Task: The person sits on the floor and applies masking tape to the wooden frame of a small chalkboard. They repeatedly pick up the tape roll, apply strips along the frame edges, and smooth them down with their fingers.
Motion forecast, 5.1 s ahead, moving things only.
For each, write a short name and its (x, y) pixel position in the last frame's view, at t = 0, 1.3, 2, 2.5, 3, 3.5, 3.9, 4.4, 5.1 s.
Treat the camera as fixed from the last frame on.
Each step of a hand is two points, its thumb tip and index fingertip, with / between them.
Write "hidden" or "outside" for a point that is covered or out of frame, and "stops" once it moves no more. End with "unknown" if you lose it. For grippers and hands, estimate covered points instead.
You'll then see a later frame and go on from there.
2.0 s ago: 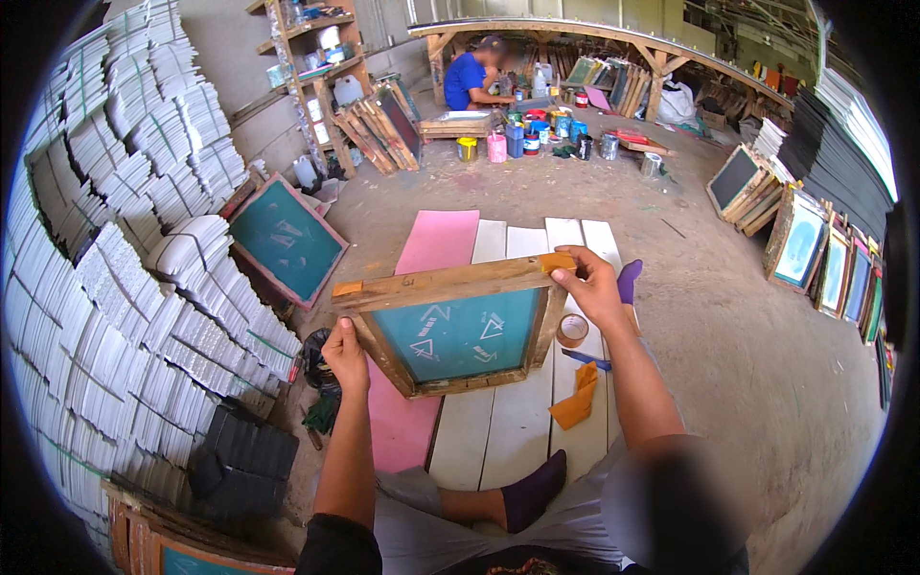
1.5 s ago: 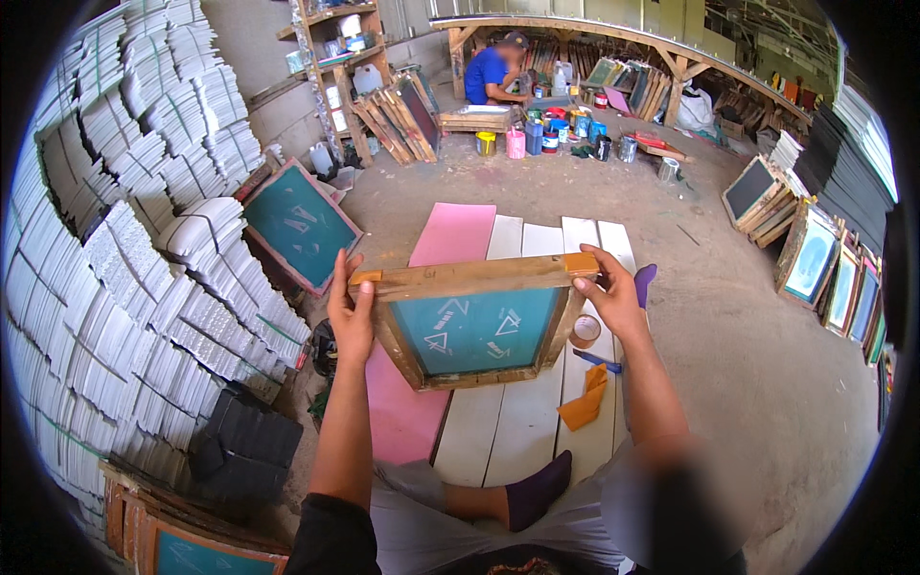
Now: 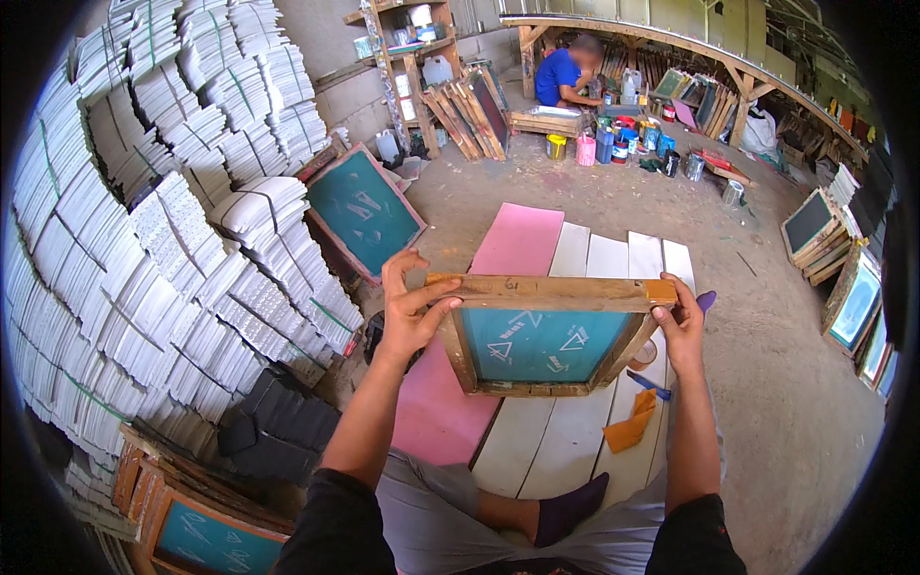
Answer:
wooden frame with teal screen: (543, 339) (540, 339) (535, 323) (528, 370) stops
brown tape roll: (641, 354) (641, 354) (641, 354) (641, 354) (641, 354) (625, 349) (600, 372) (588, 386) (558, 434)
left hand: (459, 307)/(452, 275) (446, 324)/(417, 296) (447, 322)/(444, 319) (465, 355)/(456, 348) (464, 371)/(444, 362) (475, 362)/(465, 350) (577, 382)/(580, 345) (569, 394)/(570, 377) (521, 414)/(519, 418)
right hand: (654, 308)/(663, 276) (648, 324)/(662, 297) (620, 346)/(623, 347) (597, 372)/(603, 386) (599, 377)/(611, 373) (628, 370)/(628, 362) (619, 395)/(611, 387) (607, 411)/(600, 403) (556, 453)/(554, 417)

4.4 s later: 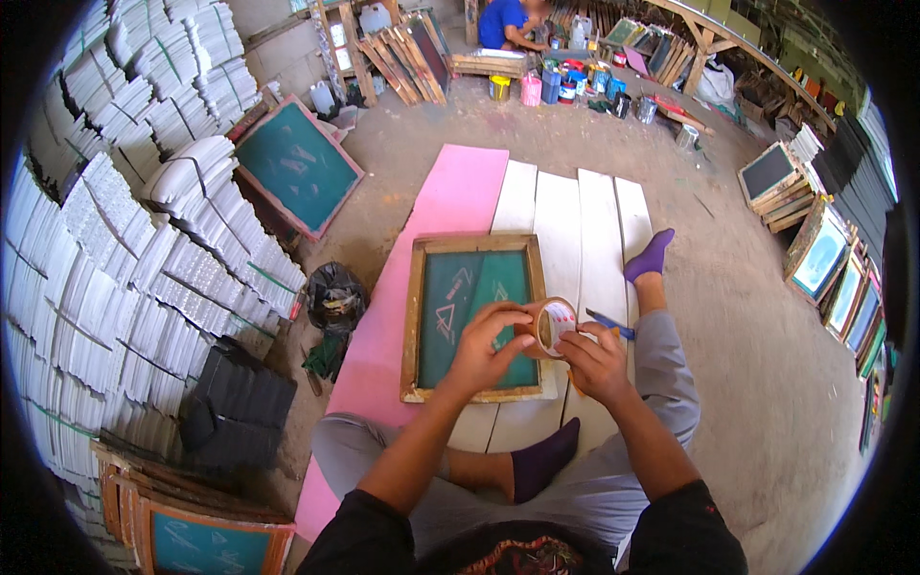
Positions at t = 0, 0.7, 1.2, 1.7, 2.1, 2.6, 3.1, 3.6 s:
brown tape roll: (548, 328) (520, 381) (528, 428) (525, 420) (521, 421) (514, 416) (587, 398) (579, 400)
left hand: (528, 337)/(527, 318) (478, 363)/(477, 368) (487, 415)/(478, 410) (477, 416)/(476, 416) (474, 416)/(475, 420) (462, 414)/(461, 419) (422, 406)/(422, 410) (418, 405)/(416, 408)
right hand: (571, 353)/(563, 345) (521, 402)/(514, 363) (531, 442)/(523, 412) (531, 434)/(523, 403) (520, 435)/(515, 404) (513, 431)/(505, 401) (579, 419)/(578, 386) (571, 419)/(575, 388)

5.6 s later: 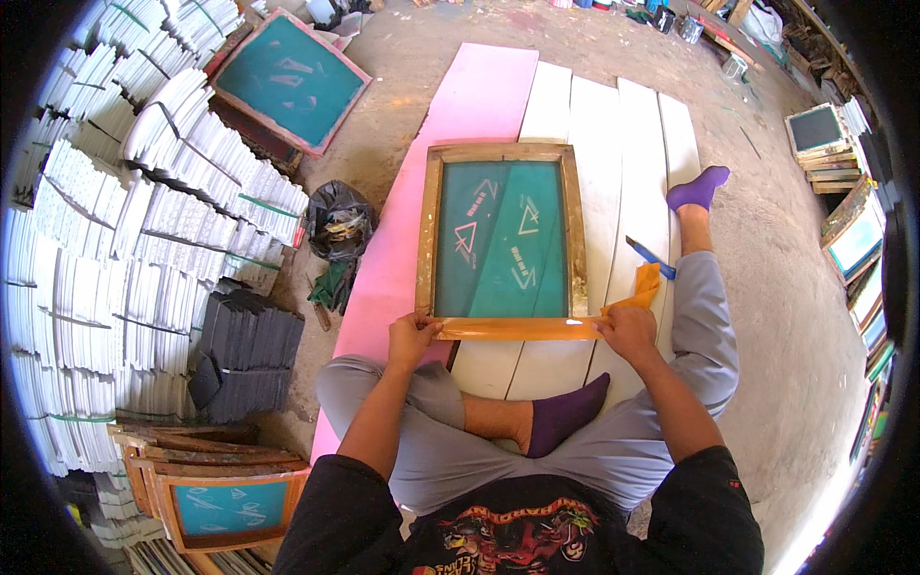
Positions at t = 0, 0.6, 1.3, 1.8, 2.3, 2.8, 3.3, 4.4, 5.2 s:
blue utility knife: (651, 257) (651, 257) (651, 257) (651, 257) (644, 251) (589, 345) (585, 338) (583, 337) (578, 353)
right hand: (596, 325)/(611, 320) (593, 326)/(606, 315) (566, 341)/(589, 303) (590, 300)/(605, 275) (640, 255)/(647, 248) (584, 352)/(593, 327) (581, 352)/(585, 326) (578, 354)/(584, 324) (578, 375)/(584, 343)

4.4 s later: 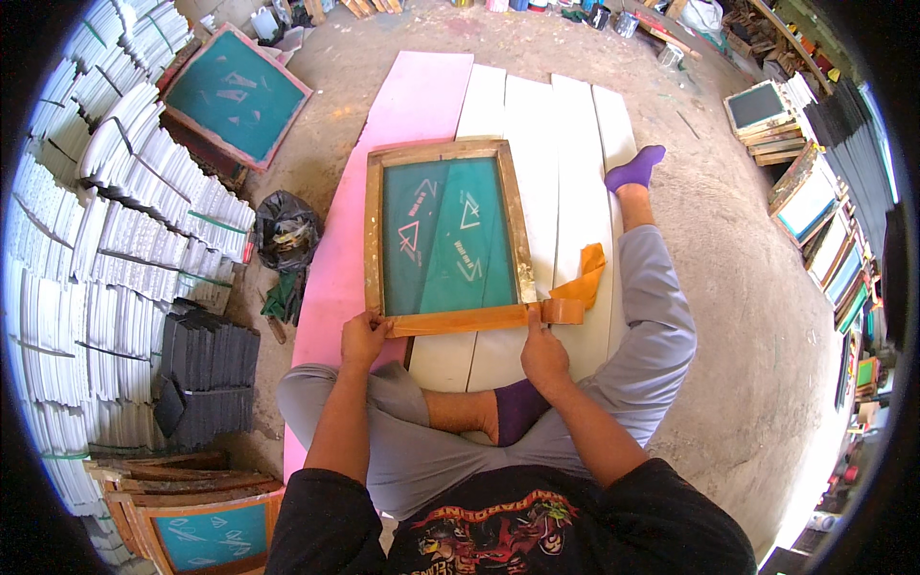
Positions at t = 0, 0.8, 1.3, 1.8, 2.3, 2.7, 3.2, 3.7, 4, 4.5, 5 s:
brown tape roll: (565, 310) (565, 310) (559, 309) (571, 308) (589, 222) (582, 203) stops
blue utility knife: (536, 322) (533, 338) (567, 299) (581, 297) (598, 230) (579, 224) (584, 247) stops
long strip of brown tape: (459, 321) (459, 317) (461, 317) (453, 324) (449, 331) (449, 330) (446, 324) (454, 303) (450, 302) (455, 308) (448, 301)
left hand: (389, 323)/(381, 321) (390, 320)/(383, 319) (387, 323)/(379, 319) (379, 328)/(371, 329) (381, 330)/(374, 329) (381, 333)/(375, 331) (381, 323)/(375, 323) (378, 298)/(375, 300) (375, 300)/(372, 302) (381, 306)/(379, 307) (374, 305)/(371, 304)
right hand: (534, 341)/(536, 311) (537, 361)/(538, 329) (554, 308)/(569, 300) (571, 316)/(581, 305) (588, 241)/(596, 232) (569, 233)/(580, 215) (510, 317)/(513, 305) (531, 295)/(535, 291) (527, 291)/(529, 289) stops

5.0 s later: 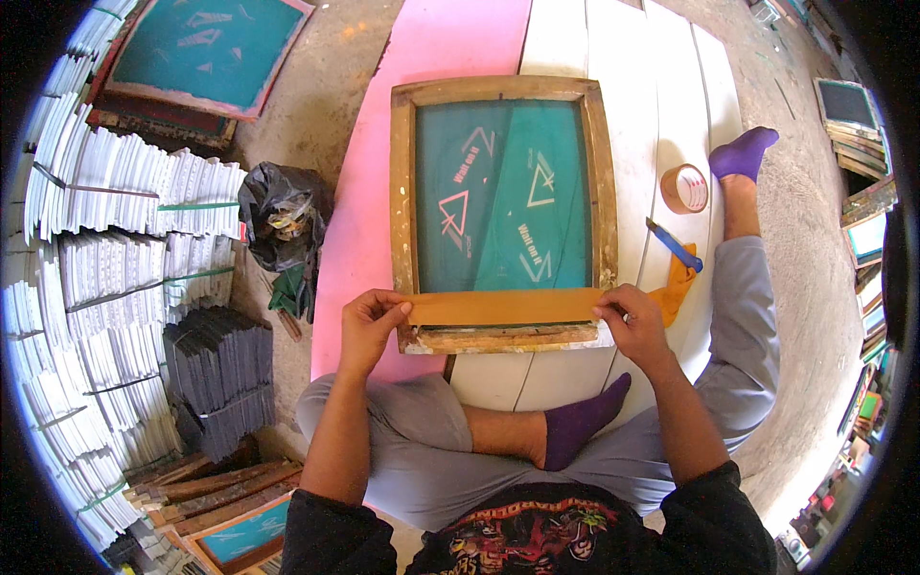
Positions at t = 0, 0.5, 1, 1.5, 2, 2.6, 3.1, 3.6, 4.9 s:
long strip of brown tape: (503, 306) (505, 311) (512, 312) (533, 296) (515, 298) (568, 282) (512, 307) (508, 316) (508, 320)
left hand: (407, 305)/(403, 300) (412, 311)/(403, 300) (412, 311)/(407, 306) (427, 312)/(424, 295) (415, 304)/(406, 284) (432, 287)/(434, 281) (418, 312)/(415, 305) (417, 326)/(415, 322) (414, 334)/(424, 327)
right hand: (599, 310)/(603, 304) (600, 308)/(600, 301) (610, 305)/(612, 301) (639, 292)/(640, 284) (625, 300)/(626, 292) (726, 291)/(728, 287) (608, 308)/(607, 299) (596, 314)/(594, 304) (598, 320)/(593, 315)

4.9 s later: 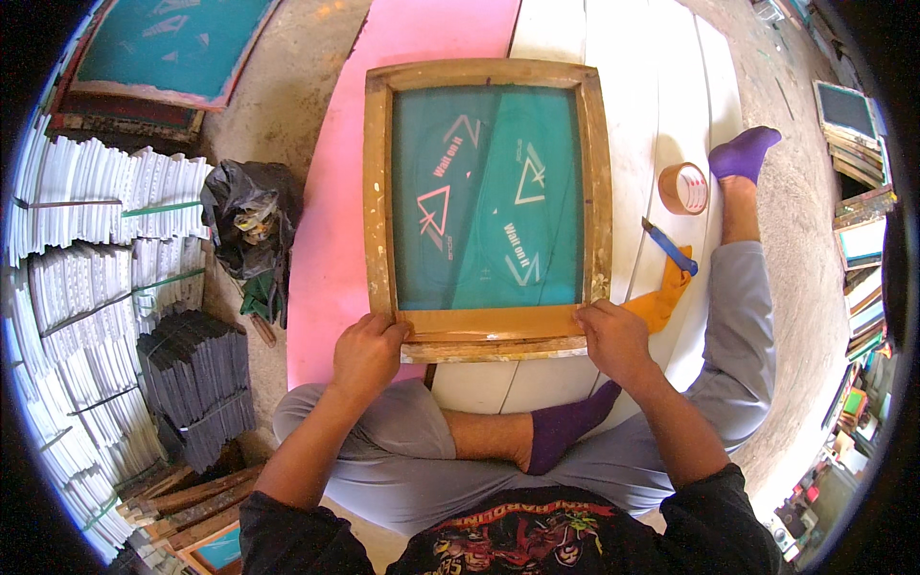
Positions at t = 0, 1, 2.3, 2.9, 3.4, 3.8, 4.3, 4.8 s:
left hand: (393, 339)/(403, 331) (395, 343)/(407, 334) (405, 341)/(401, 340) (404, 341)/(401, 341) (404, 339)/(402, 341) (406, 335)/(403, 340) (405, 331)/(403, 334) (409, 321)/(405, 320)

